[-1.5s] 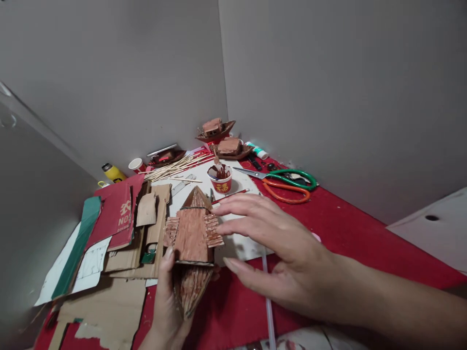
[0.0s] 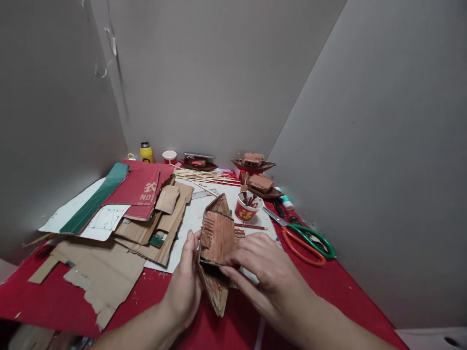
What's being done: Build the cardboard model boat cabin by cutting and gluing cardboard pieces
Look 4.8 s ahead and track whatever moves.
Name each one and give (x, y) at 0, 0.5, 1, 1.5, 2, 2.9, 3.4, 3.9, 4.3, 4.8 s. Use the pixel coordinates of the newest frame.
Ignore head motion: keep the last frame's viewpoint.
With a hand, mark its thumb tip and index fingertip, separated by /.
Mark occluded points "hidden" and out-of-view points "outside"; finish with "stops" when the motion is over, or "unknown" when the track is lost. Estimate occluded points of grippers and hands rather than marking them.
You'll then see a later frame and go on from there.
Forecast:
brown cardboard model boat with side awnings: (217, 247) (216, 247) (215, 247) (216, 248) (211, 243) (211, 240) (211, 247) (210, 249) (211, 247) (210, 240)
left hand: (193, 230)/(214, 223) (193, 232)/(212, 223) (194, 233)/(213, 223) (195, 233)/(216, 225) (193, 232)/(217, 235) (197, 237)/(214, 228) (198, 239)/(211, 228) (198, 241)/(208, 230) (199, 242)/(211, 238) (194, 237)/(212, 229)
right hand: (225, 265)/(227, 275) (224, 263)/(230, 276) (224, 260)/(234, 266) (219, 262)/(235, 264) (247, 244)/(252, 258) (228, 258)/(230, 264) (212, 256)/(217, 269) (210, 259)/(220, 277) (212, 258)/(219, 276) (232, 250)/(237, 254)

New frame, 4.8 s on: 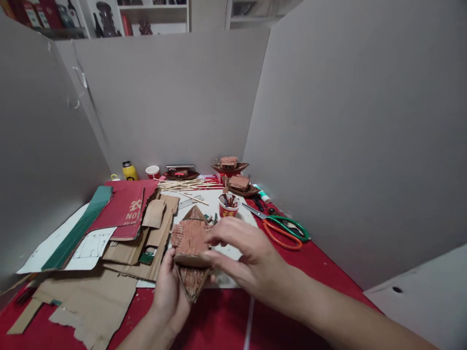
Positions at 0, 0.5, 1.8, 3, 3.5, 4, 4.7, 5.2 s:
brown cardboard model boat with side awnings: (192, 247) (192, 246) (175, 240) (190, 249) stops
scissors with green and orange handles: hidden hidden (276, 219) hidden (268, 268) (240, 254) (238, 257) (238, 257)
left hand: (180, 248)/(196, 237) (179, 248)/(195, 234) (169, 243)/(175, 227) (168, 246)/(178, 231) (170, 246)/(176, 234) (168, 245)/(174, 228) (168, 244)/(174, 228) (170, 243)/(178, 228)
right hand: (204, 252)/(210, 255) (222, 263)/(228, 265) (286, 232)/(286, 227) unknown

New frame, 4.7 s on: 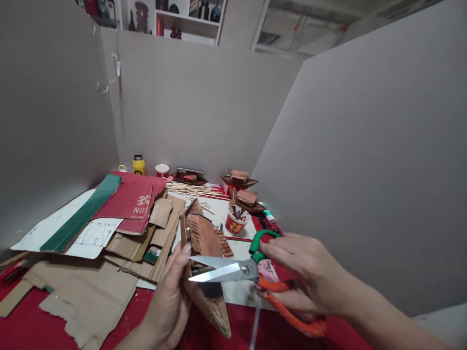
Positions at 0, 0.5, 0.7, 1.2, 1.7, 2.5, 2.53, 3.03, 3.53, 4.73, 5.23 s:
brown cardboard model boat with side awnings: (204, 253) (204, 254) (204, 254) (198, 250) (192, 251) (202, 259) (205, 259) (207, 255) stops
scissors with green and orange handles: (258, 271) (258, 271) (259, 272) (298, 277) (290, 287) (282, 280) (281, 279) (279, 282) (274, 283) (271, 285) (270, 286)
left hand: (187, 245)/(190, 229) (188, 244)/(193, 230) (188, 244)/(195, 232) (174, 245)/(184, 235) (178, 246)/(194, 235) (192, 260)/(183, 254) (195, 259)/(185, 254) (195, 277)/(192, 270) (207, 272)/(210, 275) (208, 269)/(208, 270) (213, 265)/(218, 266)
right hand: (263, 286)/(265, 266) (265, 290)/(271, 270) (267, 288)/(275, 272) (292, 284)/(295, 273) (276, 296)/(273, 279) (275, 292)/(286, 296) (275, 291)/(288, 297) (277, 295)/(284, 295) (277, 300)/(301, 302) (285, 296)/(293, 302) (282, 296)/(290, 300)

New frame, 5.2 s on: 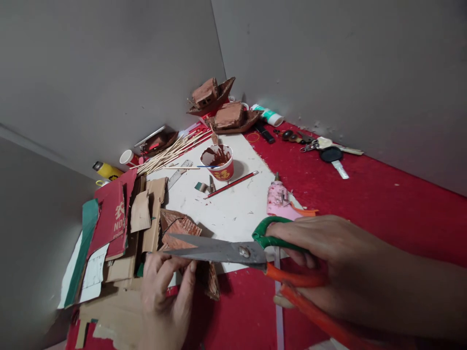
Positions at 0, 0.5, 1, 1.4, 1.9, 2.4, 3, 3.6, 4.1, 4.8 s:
left hand: (189, 265)/(191, 267) (171, 268)/(171, 263) (188, 264)/(188, 267) (189, 263)/(189, 266) (189, 260)/(185, 252) unknown
right hand: (287, 261)/(297, 268) (287, 261)/(295, 268) (290, 257)/(298, 269) (288, 260)/(300, 268) (282, 271)/(304, 270) (279, 277)/(298, 269) (283, 270)/(295, 269) (280, 274)/(299, 269) (282, 278)/(300, 270) (272, 281)/(278, 263)

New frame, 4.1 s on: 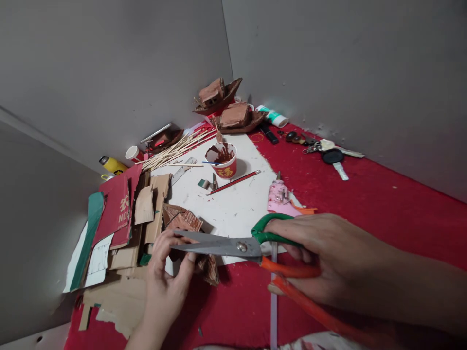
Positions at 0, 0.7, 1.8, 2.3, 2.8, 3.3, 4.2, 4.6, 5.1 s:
brown cardboard model boat with side awnings: (190, 238) (190, 238) (193, 234) (189, 243) (190, 245) (172, 253) (181, 266) (182, 269) (179, 266)
scissors with green and orange handles: (262, 250) (269, 247) (199, 218) (199, 224) (201, 224) (242, 257) (228, 271) (229, 275) (235, 274)
left hand: (188, 250)/(187, 249) (172, 274)/(164, 258) (173, 252)/(176, 243) (170, 256)/(174, 234) (168, 258)/(172, 236) (143, 260)/(151, 246) (154, 261)/(161, 251) (151, 266)/(159, 254) (134, 298)/(149, 238)
right hand: (279, 269)/(296, 261) (269, 269)/(275, 254) (180, 221)/(194, 220) (181, 217)/(196, 227) (187, 224)/(199, 231) (244, 287)/(256, 258) (230, 302)/(243, 262) (231, 300)/(254, 269) (237, 294)/(262, 272)

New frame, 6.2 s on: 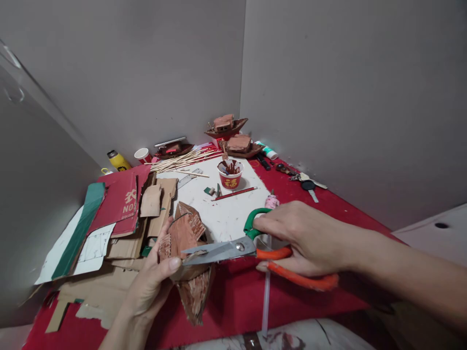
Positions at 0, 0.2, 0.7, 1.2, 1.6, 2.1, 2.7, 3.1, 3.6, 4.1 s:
brown cardboard model boat with side awnings: (189, 256) (189, 256) (178, 250) (157, 241) (180, 238) (207, 233) (218, 231) (217, 229) (215, 227) (196, 228)
scissors with green and orange handles: (256, 246) (256, 248) (275, 239) (315, 212) (322, 203) (324, 208) stops
left hand: (179, 256)/(166, 219) (182, 258)/(166, 221) (166, 252)/(155, 219) (151, 244)/(134, 215) (167, 238)/(156, 212) (206, 233)/(179, 207) (206, 223)/(187, 209) (218, 236)/(187, 209) (212, 233)/(185, 207) (181, 232)/(182, 209)
right hand: (256, 260)/(272, 248) (256, 259)/(273, 249) (270, 249)/(296, 244) (317, 222)/(324, 214) (324, 209)/(338, 216) (263, 236)/(252, 228) (234, 235)/(237, 244) (236, 233)/(238, 239) (240, 229)/(238, 232) (258, 203)/(260, 211)

